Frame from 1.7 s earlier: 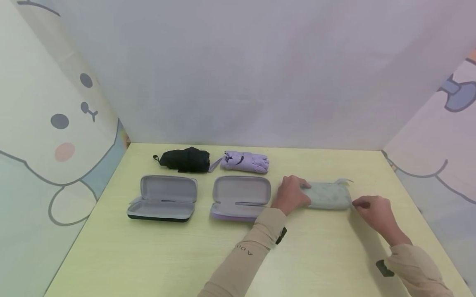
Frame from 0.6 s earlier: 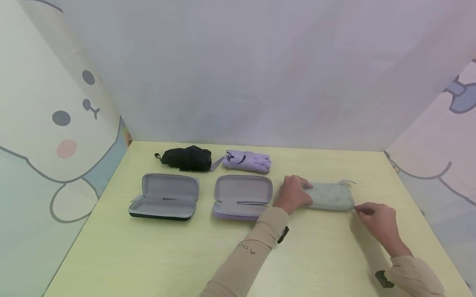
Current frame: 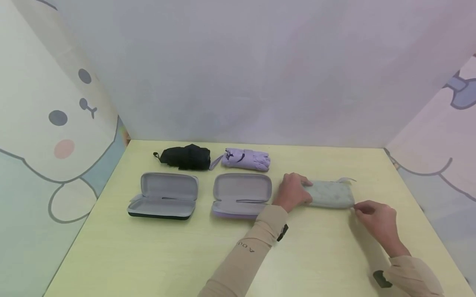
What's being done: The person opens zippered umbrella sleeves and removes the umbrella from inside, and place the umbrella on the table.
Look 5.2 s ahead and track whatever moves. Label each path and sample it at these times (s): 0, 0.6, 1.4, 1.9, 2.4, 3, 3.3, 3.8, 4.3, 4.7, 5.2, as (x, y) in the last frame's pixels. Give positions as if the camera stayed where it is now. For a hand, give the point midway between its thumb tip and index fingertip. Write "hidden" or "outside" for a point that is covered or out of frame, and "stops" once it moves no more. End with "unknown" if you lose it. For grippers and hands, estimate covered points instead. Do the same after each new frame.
pale green zippered umbrella case: (324, 195) (324, 194) (323, 194) (323, 194) (323, 194) (323, 193) (323, 193) (323, 193) (322, 192) (317, 191) (311, 191)
right hand: (360, 212) (356, 214) (350, 214) (343, 214) (338, 214) (333, 213) (330, 213) (324, 212) (322, 212) (327, 211) (329, 208)

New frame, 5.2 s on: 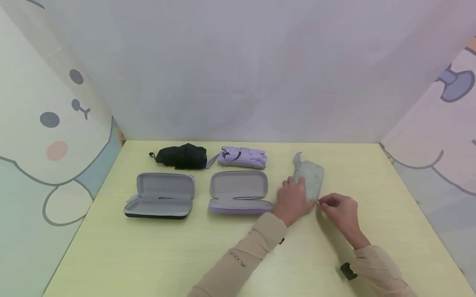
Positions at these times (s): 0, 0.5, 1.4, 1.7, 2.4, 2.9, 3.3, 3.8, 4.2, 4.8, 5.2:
left hand: (309, 195) (315, 200) (314, 195) (315, 193) (315, 192) (315, 192) (314, 195) (307, 184) stops
right hand: (325, 204) (326, 204) (326, 208) (327, 210) (327, 214) (326, 219) (327, 219) (329, 218) (336, 216) (342, 215) (347, 213)

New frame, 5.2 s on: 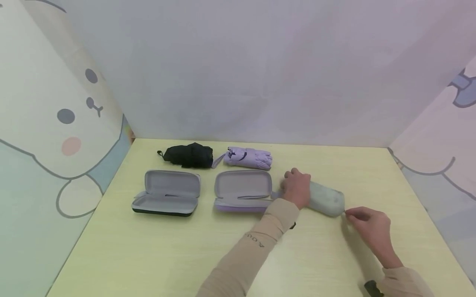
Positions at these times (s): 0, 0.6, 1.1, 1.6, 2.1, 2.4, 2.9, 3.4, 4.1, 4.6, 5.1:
right hand: (352, 217) (354, 210) (357, 207) (358, 210) (356, 214) (356, 215) (352, 215) (351, 214) (340, 214) (331, 214) (324, 213)

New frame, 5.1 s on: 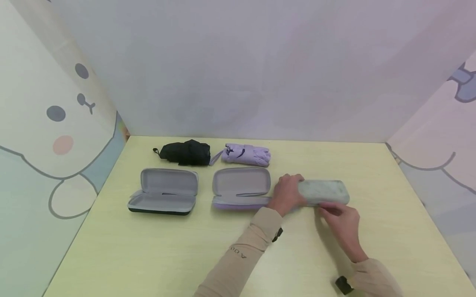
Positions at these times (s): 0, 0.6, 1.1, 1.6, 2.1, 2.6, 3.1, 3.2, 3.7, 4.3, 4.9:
pale green zippered umbrella case: (319, 193) (319, 193) (319, 193) (319, 192) (322, 195) (323, 202) (323, 206) stops
left hand: (307, 193) (307, 193) (307, 192) (306, 192) (310, 195) (318, 202) (324, 219) (324, 222) (319, 234) stops
right hand: (323, 210) (317, 209) (315, 210) (321, 210) (339, 203) (355, 189) (356, 186) (355, 186) (344, 191) (340, 195) (338, 195)

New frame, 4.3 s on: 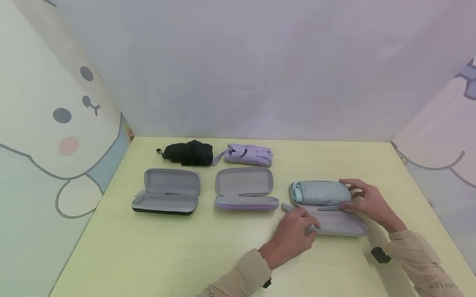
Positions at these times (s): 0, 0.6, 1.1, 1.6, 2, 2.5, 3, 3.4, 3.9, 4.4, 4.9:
light blue folded umbrella: (321, 192) (321, 192) (321, 194) (321, 192) (321, 191) (321, 192) (322, 191) (324, 190) (331, 179) (325, 165) (317, 163)
right hand: (343, 195) (341, 195) (340, 198) (341, 197) (341, 195) (339, 196) (341, 195) (346, 195) (352, 184) (344, 169) (333, 163)

